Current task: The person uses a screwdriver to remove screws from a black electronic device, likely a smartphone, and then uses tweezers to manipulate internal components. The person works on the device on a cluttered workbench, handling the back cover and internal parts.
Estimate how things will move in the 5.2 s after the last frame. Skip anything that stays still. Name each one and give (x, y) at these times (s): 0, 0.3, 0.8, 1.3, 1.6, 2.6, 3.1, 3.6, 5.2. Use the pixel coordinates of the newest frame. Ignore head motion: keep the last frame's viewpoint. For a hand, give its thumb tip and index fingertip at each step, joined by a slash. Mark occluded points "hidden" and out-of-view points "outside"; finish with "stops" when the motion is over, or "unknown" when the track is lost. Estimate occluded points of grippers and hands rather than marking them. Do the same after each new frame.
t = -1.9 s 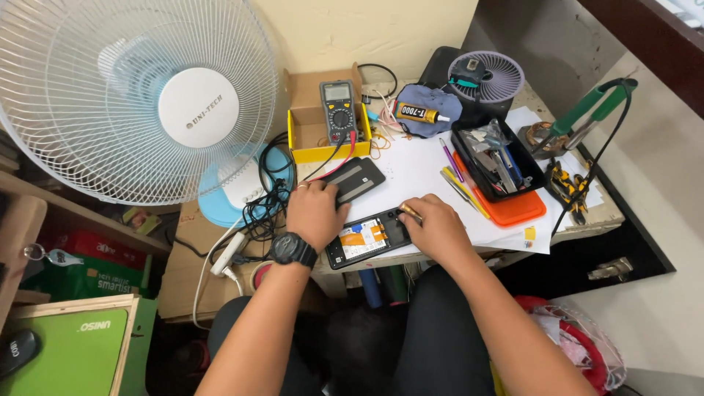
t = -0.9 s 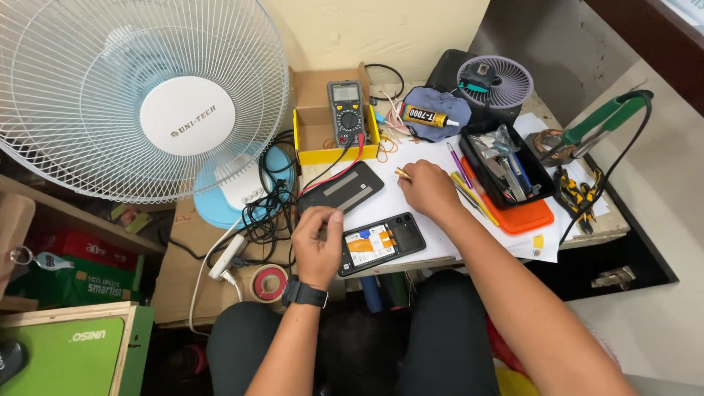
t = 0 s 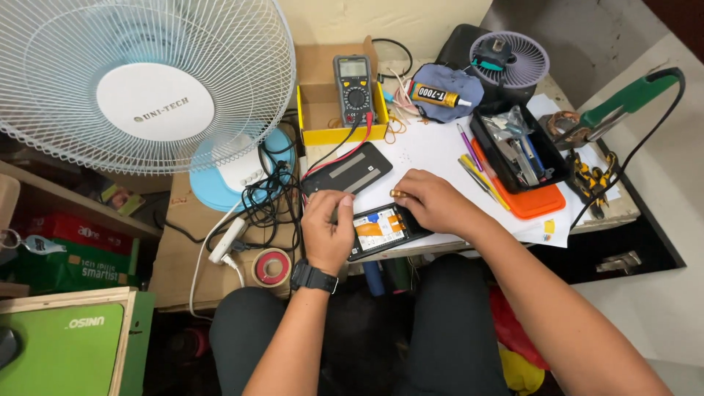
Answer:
gold precision screwdriver: (399, 195) (397, 198) (396, 205) (400, 200) (449, 163) (435, 194) (436, 195) (433, 190) (424, 190)
right hand: (398, 200)/(396, 202) (399, 201)/(398, 204) (402, 207)/(401, 208) (405, 202)/(400, 203) (454, 156)/(442, 154) (418, 200)/(426, 194) (419, 203)/(428, 196) (417, 198)/(424, 192) (410, 195)/(416, 189)

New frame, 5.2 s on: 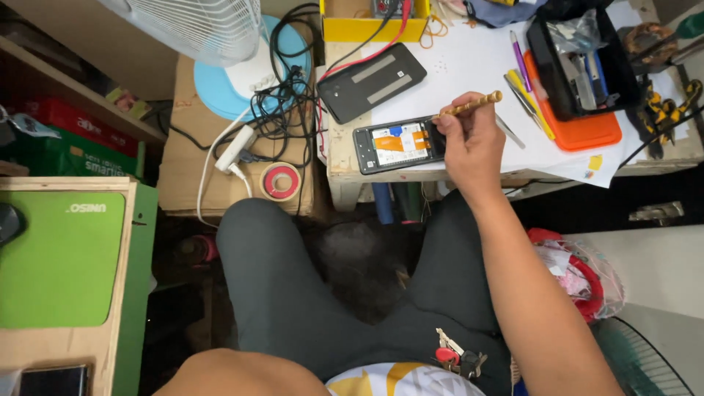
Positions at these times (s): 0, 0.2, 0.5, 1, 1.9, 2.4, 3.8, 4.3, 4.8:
gold precision screwdriver: (469, 106) (472, 106) (473, 104) (468, 104) (454, 89) (453, 83) (451, 91) (450, 90) (438, 89)
right hand: (450, 112)/(458, 104) (452, 117)/(457, 107) (455, 112)/(462, 104) (453, 114)/(457, 105) (445, 107)/(445, 95) (442, 106)/(473, 38) (435, 99)/(447, 54) (432, 94)/(445, 52) (431, 96)/(430, 47)

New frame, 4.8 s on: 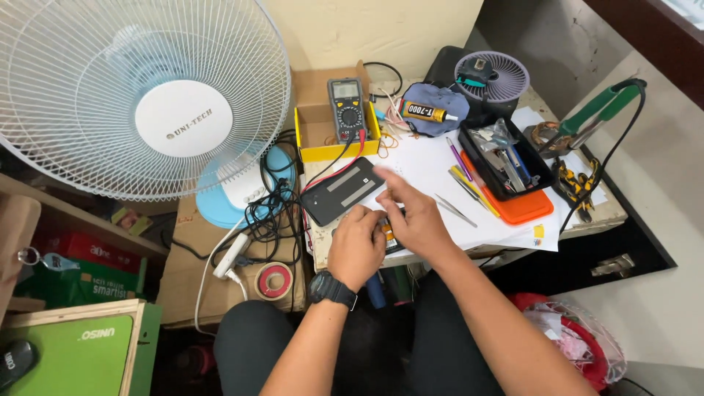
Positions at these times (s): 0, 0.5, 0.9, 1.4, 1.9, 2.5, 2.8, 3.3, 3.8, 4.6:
gold precision screwdriver: (387, 196) (416, 165) (405, 165) (413, 164) (407, 167) (415, 166) (416, 165) (410, 172) (409, 172) (419, 167)
right hand: (383, 201)/(374, 168) (412, 171)/(410, 167) (409, 172)/(411, 174) (413, 172)/(413, 172) (413, 173)/(414, 172) (420, 172)/(417, 171) (419, 171)/(416, 171) (417, 179)/(414, 177) (414, 176)/(411, 175) (421, 175)/(415, 172)

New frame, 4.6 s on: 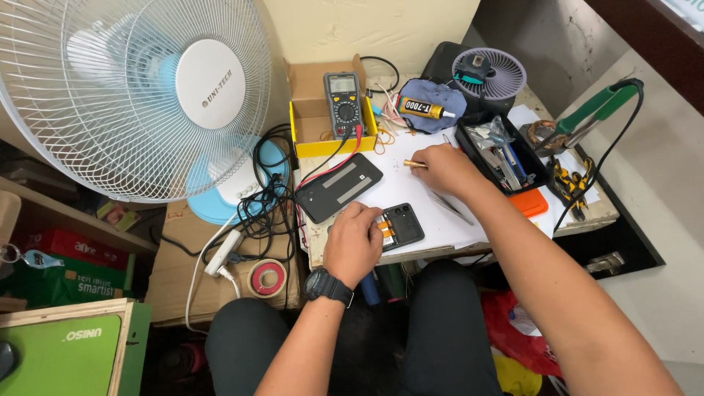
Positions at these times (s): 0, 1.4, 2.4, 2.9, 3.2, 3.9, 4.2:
gold precision screwdriver: (415, 164) (398, 230) (395, 233) (392, 234) (394, 237) (410, 242) (417, 226)
right hand: (417, 171)/(411, 168) (403, 237)/(403, 238) (403, 234)/(407, 238) (403, 235)/(405, 237) (404, 238)/(406, 242) (408, 244)/(405, 245) (408, 232)/(407, 230)

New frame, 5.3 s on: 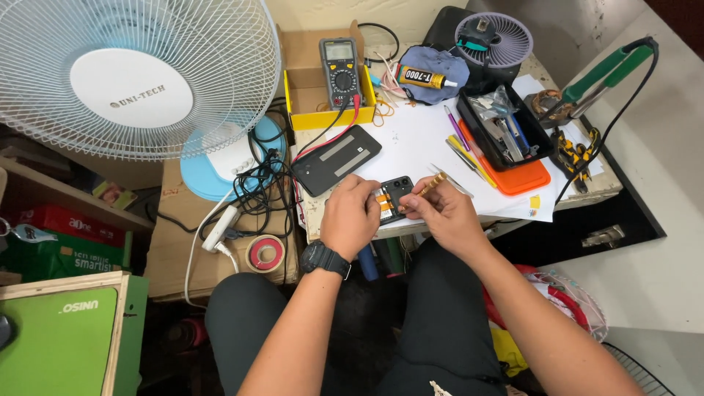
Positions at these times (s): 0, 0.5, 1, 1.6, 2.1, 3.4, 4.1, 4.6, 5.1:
gold precision screwdriver: (426, 189) (435, 182) (434, 145) (447, 145) stops
metal tweezers: (453, 181) hidden hidden (458, 177) (440, 163) (414, 209) (404, 211) (408, 204) (399, 206)
right hand: (408, 198)/(411, 192) (423, 187)/(424, 183) (440, 159)/(436, 151) (460, 184)/(450, 173) (432, 176)/(431, 171) (408, 214)/(410, 209) (404, 212)/(404, 210) stops

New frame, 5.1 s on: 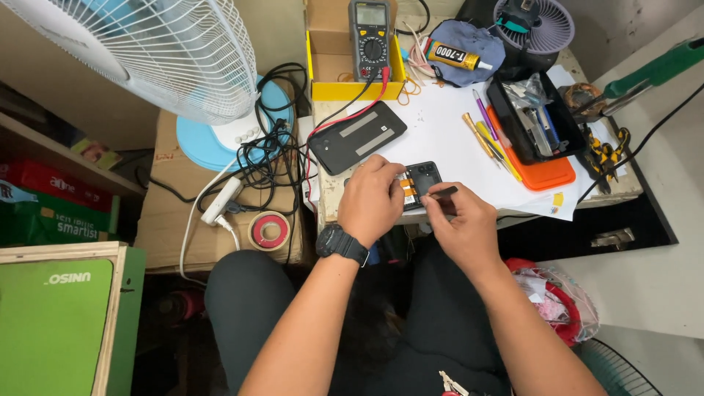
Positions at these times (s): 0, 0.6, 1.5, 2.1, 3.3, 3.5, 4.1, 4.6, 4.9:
metal tweezers: (442, 192) (438, 190) (447, 201) (444, 203) (488, 145) (480, 141) (488, 145) stops
right hand: (430, 196)/(431, 193) (427, 194)/(429, 192) (434, 199)/(435, 197) (431, 199)/(431, 195) (472, 151)/(477, 146) (464, 149)/(471, 144) (472, 147)/(474, 142) stops

